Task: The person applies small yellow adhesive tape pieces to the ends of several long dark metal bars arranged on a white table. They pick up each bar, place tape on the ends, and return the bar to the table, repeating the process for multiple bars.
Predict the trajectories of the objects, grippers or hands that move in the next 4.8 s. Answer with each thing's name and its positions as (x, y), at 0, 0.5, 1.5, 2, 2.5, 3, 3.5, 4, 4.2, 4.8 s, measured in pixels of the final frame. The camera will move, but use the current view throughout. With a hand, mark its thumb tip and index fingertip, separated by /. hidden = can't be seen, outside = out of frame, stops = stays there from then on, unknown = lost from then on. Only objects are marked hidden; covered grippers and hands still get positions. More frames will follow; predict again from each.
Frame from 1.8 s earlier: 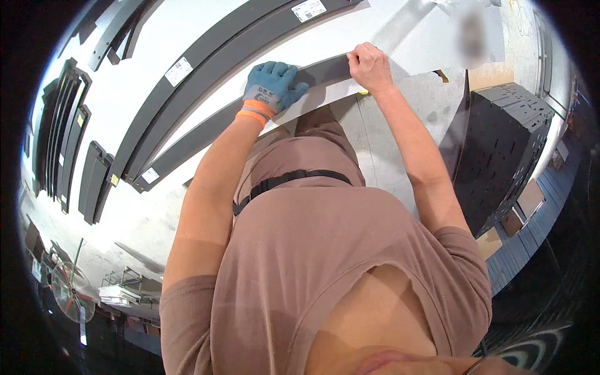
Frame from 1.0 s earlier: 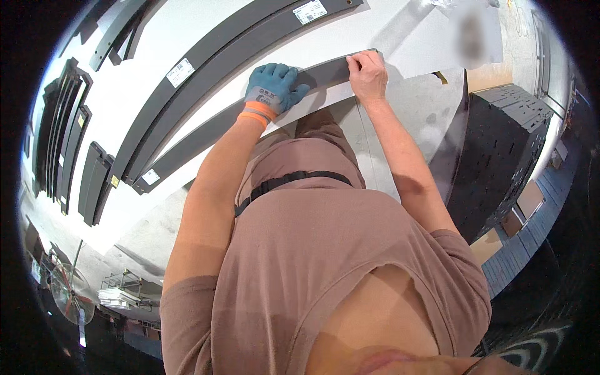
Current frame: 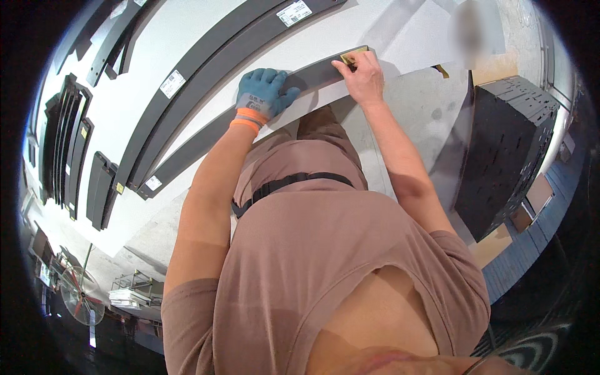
strip of yellow tape: (349, 58) (350, 52) (368, 51) (375, 50) (371, 60) (397, 79) (361, 91) stops
right hand: (341, 60)/(348, 60) (344, 55)/(350, 56) (375, 42)/(380, 47) (387, 43)/(392, 49) (376, 66)/(376, 71) (401, 81)/(402, 88) (368, 91)/(366, 95) (356, 88)/(346, 88) (371, 88)/(372, 88) (360, 58)/(364, 61)

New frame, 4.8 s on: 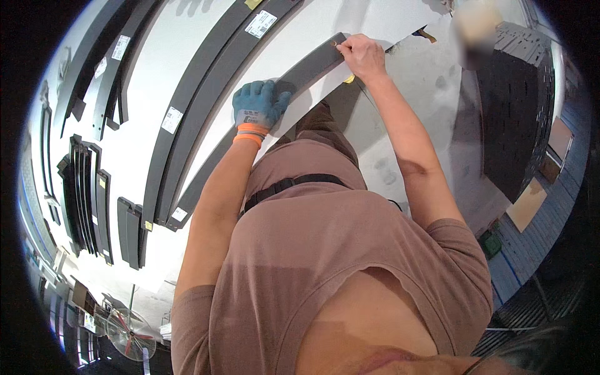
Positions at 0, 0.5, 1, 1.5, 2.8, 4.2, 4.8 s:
long dark metal bar: (226, 143) (225, 145) (225, 145) (224, 146) (214, 164) (191, 120) (191, 120)
left hand: (286, 95)/(273, 82) (287, 96)/(275, 82) (288, 96)/(273, 83) (287, 96)/(272, 83) (266, 123)/(249, 105) (270, 96)/(256, 82) (319, 113)/(315, 101)
right hand: (339, 47)/(345, 48) (349, 45)/(354, 45) (340, 47)/(349, 51) (344, 44)/(353, 46) (376, 85)/(373, 83) (337, 88)/(326, 84) (318, 100)/(318, 90)

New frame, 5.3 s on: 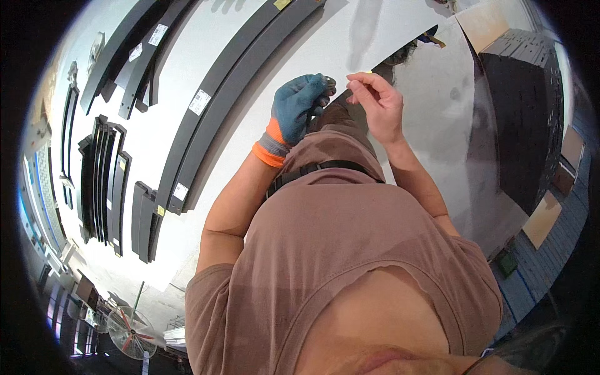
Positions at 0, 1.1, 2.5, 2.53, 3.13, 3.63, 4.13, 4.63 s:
long dark metal bar: (200, 101) (200, 101) (221, 72) (235, 76) (270, 113) (278, 108) stops
small square of yellow tape: (282, 4) (282, 4) (282, 4) (282, 4) (282, 4) (385, 33) stops
left hand: (323, 83)/(333, 86) (297, 98)/(306, 97) (231, 73)/(214, 59) (244, 76)/(226, 59) (316, 92)/(302, 68) (333, 85)/(324, 61) (333, 81)/(329, 59) (333, 80)/(328, 60)
right hand: (351, 84)/(347, 76) (384, 89)/(392, 83) (380, 72)/(378, 70) (382, 70)/(380, 68) (387, 46)/(389, 43) (386, 39)/(388, 39) (385, 41)/(388, 40) (389, 44)/(385, 40)

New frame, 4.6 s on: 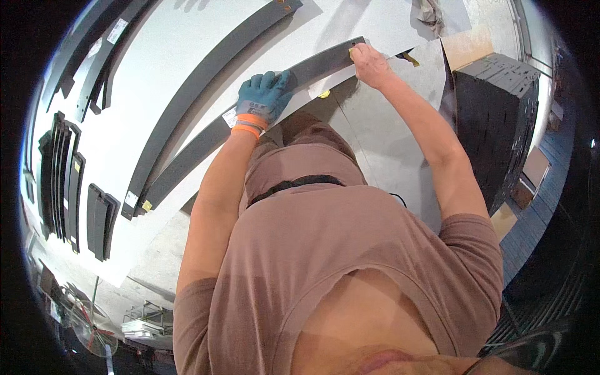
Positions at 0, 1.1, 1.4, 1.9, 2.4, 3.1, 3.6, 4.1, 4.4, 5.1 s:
right hand: (357, 60)/(354, 56) (351, 53)/(358, 53) (352, 54)/(357, 54) (353, 53)/(356, 51) (349, 55)/(354, 55) (352, 51)/(356, 49) (350, 52)/(354, 49) (352, 49)/(356, 47) (353, 50)/(357, 49) (357, 47)/(360, 46)

